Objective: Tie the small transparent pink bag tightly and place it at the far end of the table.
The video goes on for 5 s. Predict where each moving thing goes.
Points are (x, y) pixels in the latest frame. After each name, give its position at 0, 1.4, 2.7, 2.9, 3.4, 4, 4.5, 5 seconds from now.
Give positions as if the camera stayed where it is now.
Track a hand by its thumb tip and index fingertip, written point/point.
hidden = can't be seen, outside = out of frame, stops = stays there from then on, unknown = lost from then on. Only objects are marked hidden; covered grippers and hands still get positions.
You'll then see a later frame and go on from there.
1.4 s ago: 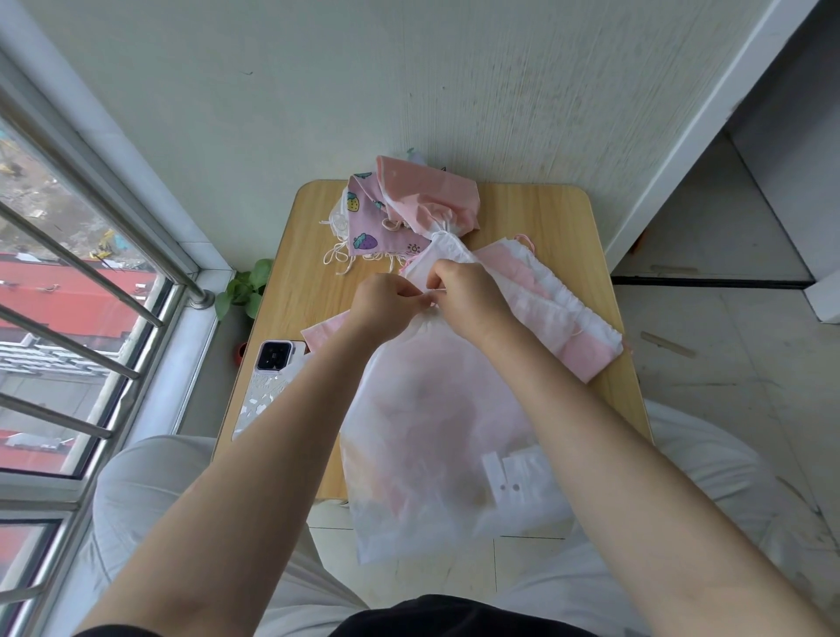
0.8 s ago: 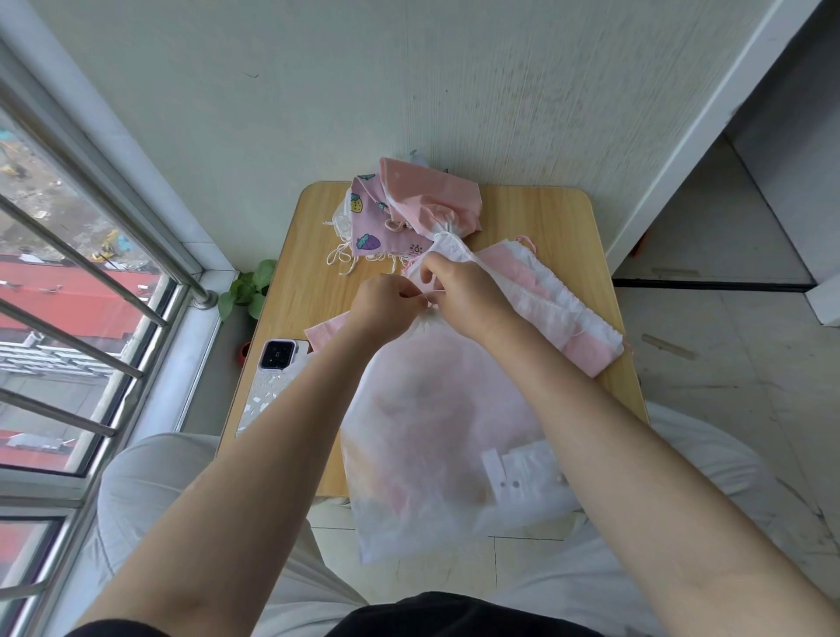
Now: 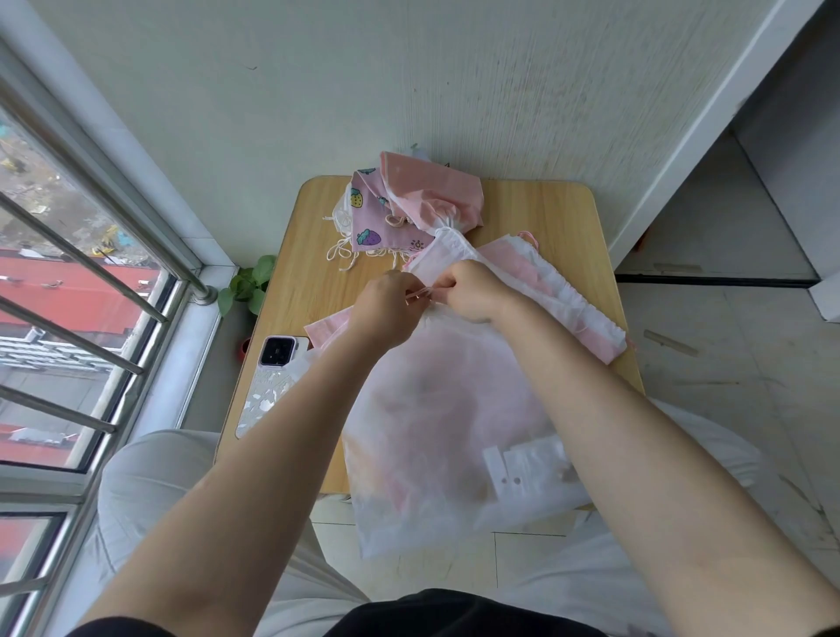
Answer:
translucent white drawstring bag: (449, 431) (450, 430) (441, 420) (441, 415) (415, 276) (410, 318) (408, 313) (413, 79)
left hand: (425, 294)/(421, 293) (442, 295)/(426, 292) (390, 290)/(377, 311) (392, 282)/(371, 309) (389, 241)/(374, 271) (376, 307)/(363, 263) (369, 290)/(371, 288) (373, 160)/(361, 132)
right hand: (431, 294)/(435, 306) (434, 294)/(431, 286) (454, 284)/(471, 289) (453, 279)/(470, 286) (444, 215)/(452, 227) (431, 289)/(449, 306) (451, 278)/(445, 265) (446, 155)/(446, 127)

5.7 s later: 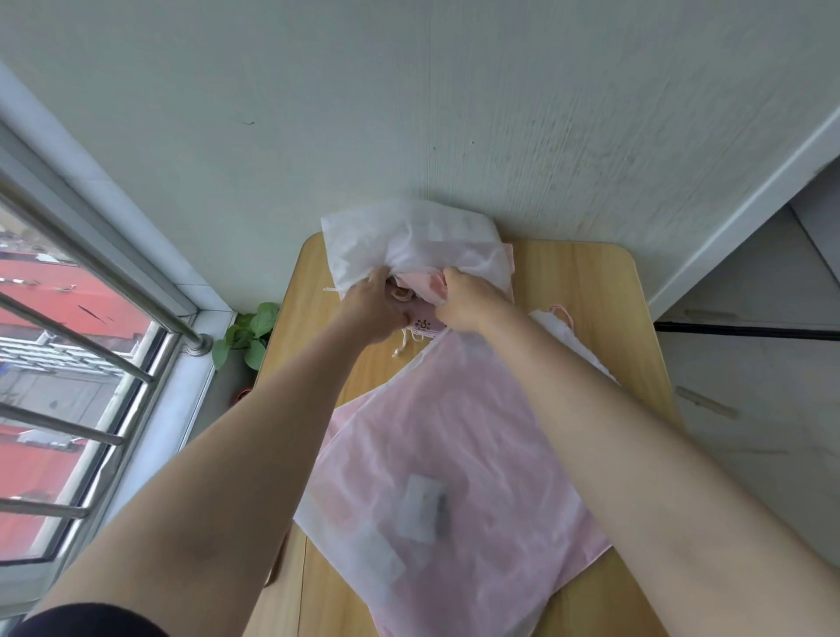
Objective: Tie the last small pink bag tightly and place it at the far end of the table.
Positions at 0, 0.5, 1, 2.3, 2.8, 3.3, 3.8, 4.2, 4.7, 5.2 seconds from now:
translucent white drawstring bag: (417, 240) (453, 241) stops
translucent white drawstring bag: (446, 486) (446, 486) (439, 515) (445, 531) (450, 555) (449, 565) (454, 551) (452, 549) (453, 557) (452, 557)
left hand: (410, 320)/(392, 273) (427, 372)/(412, 348) (423, 366)/(408, 375) (330, 384)/(347, 377) (287, 419)/(284, 410) (341, 389)/(334, 424) (350, 425)/(329, 440) (309, 450)/(315, 459) (335, 375)/(330, 396) (418, 412)/(397, 452)
right hand: (446, 308)/(448, 287) (507, 348)/(531, 332) (472, 361)/(451, 363) (543, 344)/(534, 351) (596, 395)/(593, 387) (546, 371)/(549, 397) (511, 393)/(519, 406) (569, 406)/(578, 399) (554, 379)/(557, 374) (455, 417)/(468, 423)

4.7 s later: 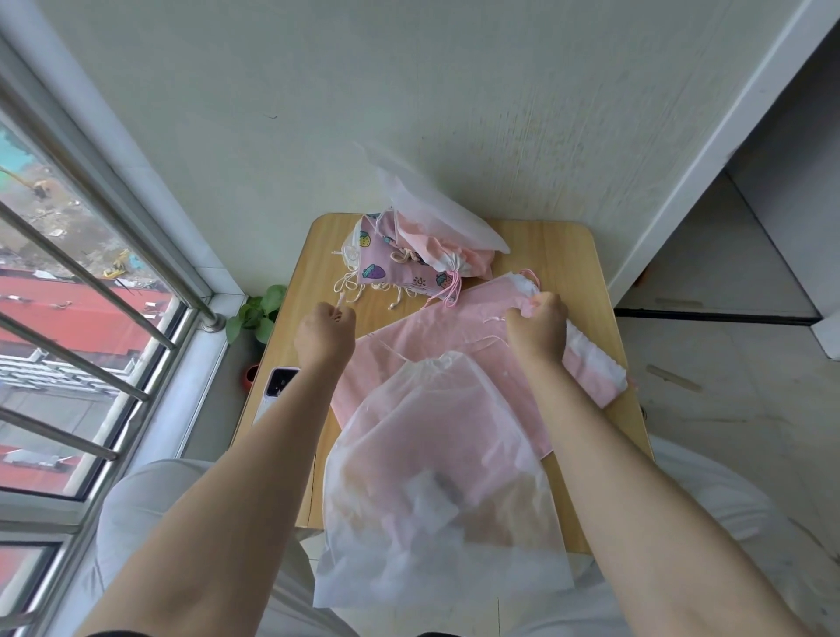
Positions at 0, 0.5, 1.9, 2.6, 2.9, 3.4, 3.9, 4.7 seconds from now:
left hand: (341, 311)/(337, 327) (408, 343)/(391, 376) (419, 317)/(433, 328) (413, 341)/(417, 338) (412, 337)/(418, 327) (412, 335)/(411, 333) (416, 327)/(417, 328) (385, 348)/(377, 360)
right hand: (516, 312)/(519, 310) (438, 346)/(449, 353) (452, 305)/(465, 330) (450, 330)/(426, 330) (422, 344)/(414, 337) (440, 322)/(453, 327) (486, 288)/(477, 288) (428, 326)/(445, 333)

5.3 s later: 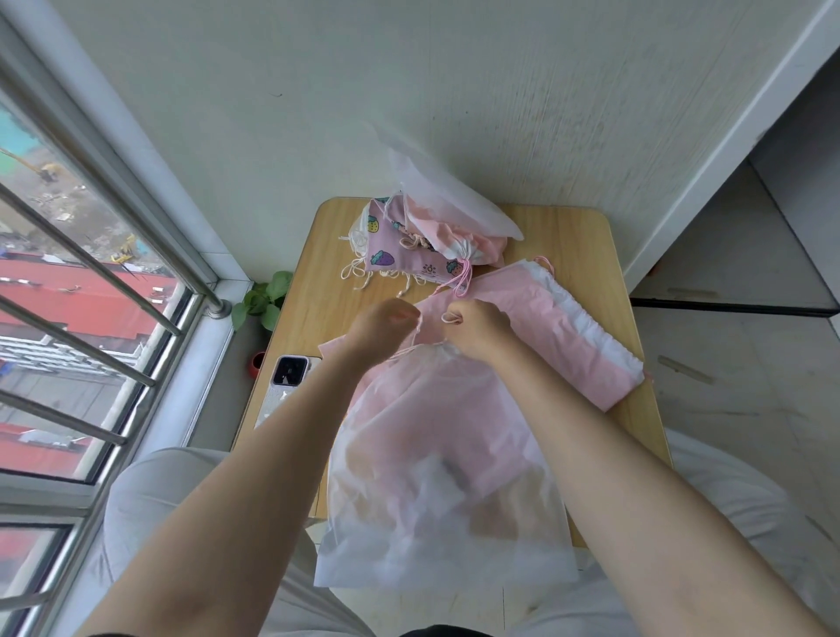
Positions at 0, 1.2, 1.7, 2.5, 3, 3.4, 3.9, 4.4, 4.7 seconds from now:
left hand: (411, 321)/(419, 315) (440, 325)/(429, 345) (415, 323)/(416, 331) (432, 313)/(420, 311) (437, 326)/(430, 332) (442, 325)/(432, 333) (433, 325)/(423, 337) (434, 324)/(430, 320) (445, 320)/(432, 322)
right hand: (451, 320)/(461, 329) (423, 292)/(437, 301) (427, 330)/(417, 319) (434, 329)/(433, 310) (444, 324)/(441, 318) (447, 320)/(433, 320) (451, 321)/(439, 322) (441, 326)/(438, 327) (440, 321)/(440, 326)

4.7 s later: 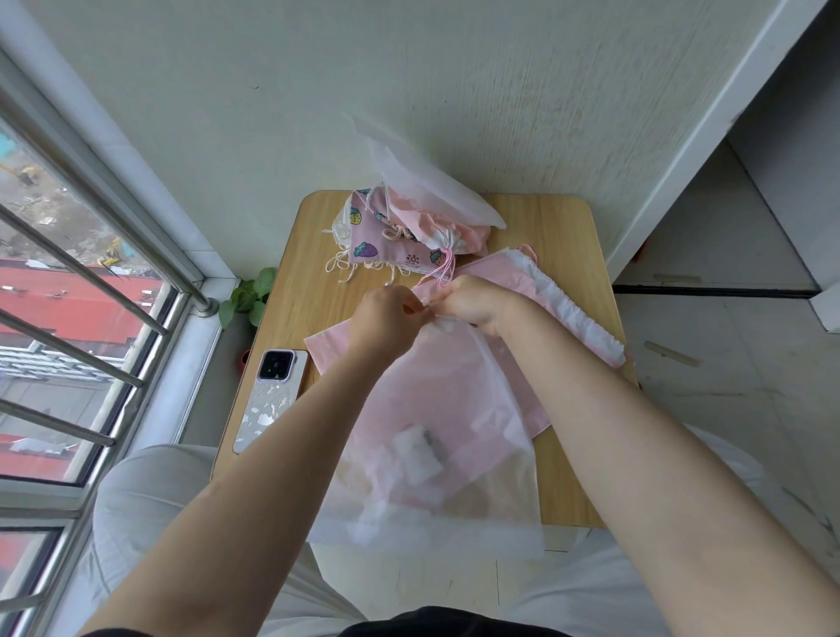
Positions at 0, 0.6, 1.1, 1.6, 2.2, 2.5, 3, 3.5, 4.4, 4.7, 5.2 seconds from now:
translucent white drawstring bag: (433, 441) (428, 442) (424, 429) (424, 407) (402, 132) (402, 163) (396, 187) (406, 200) stops
pink drawstring bag with white hem: (509, 365) (509, 365) (509, 365) (509, 365) (509, 365) (509, 365) (509, 365) (461, 372) (440, 463) (421, 448) (418, 443)
left hand: (429, 308)/(416, 312) (400, 303)/(397, 316) (370, 309)/(359, 332) (425, 297)/(410, 295) (329, 141)/(327, 160) (375, 187)/(380, 153) (390, 230)/(375, 196) (412, 320)/(396, 295) (399, 306)/(395, 327) (361, 312)/(366, 320) (339, 301)/(343, 304)
right hand: (423, 310)/(423, 314) (423, 312)/(431, 317) (449, 292)/(448, 297) (419, 255)/(423, 247) (420, 184)/(433, 142) (367, 201)/(386, 191) (398, 224)/(408, 183) (469, 311)/(505, 280) (421, 330)/(424, 323) (416, 316)/(396, 292) (492, 276)/(487, 304)

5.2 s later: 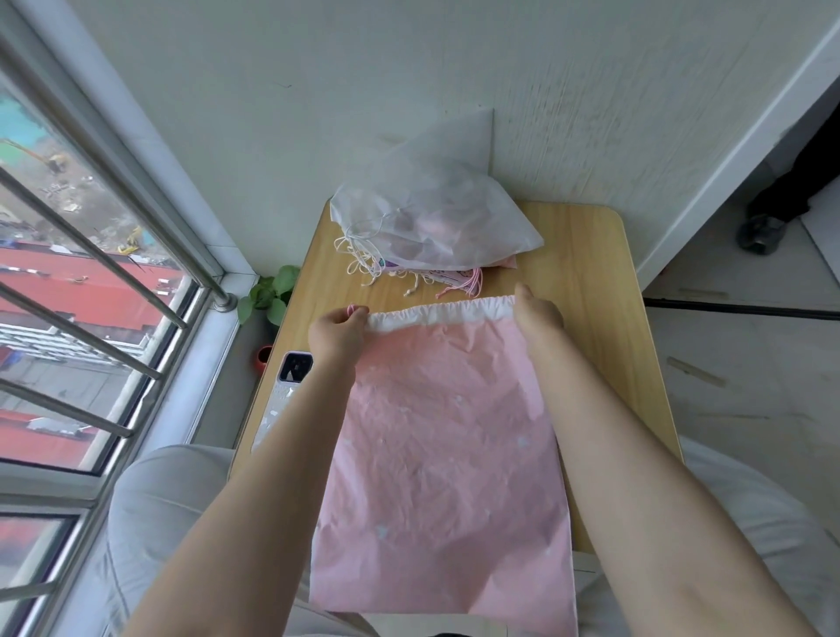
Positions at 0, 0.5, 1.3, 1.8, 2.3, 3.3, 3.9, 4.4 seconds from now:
pink drawstring bag with white hem: (444, 460) (443, 452) (448, 478) (456, 472) (456, 474) (460, 481) (471, 464) (467, 478)
left hand: (363, 306)/(367, 309) (324, 315)/(337, 311) (374, 306)/(349, 348) (363, 336)/(354, 359) (361, 301)/(359, 312) (389, 312)/(384, 329) (460, 319)/(433, 357) (442, 348)/(437, 360)
right hand: (521, 287)/(513, 315) (553, 306)/(536, 295) (510, 320)/(527, 345) (515, 319)/(540, 324) (531, 298)/(531, 300) (477, 319)/(482, 334) (479, 281)/(480, 290) (461, 343)/(475, 348)

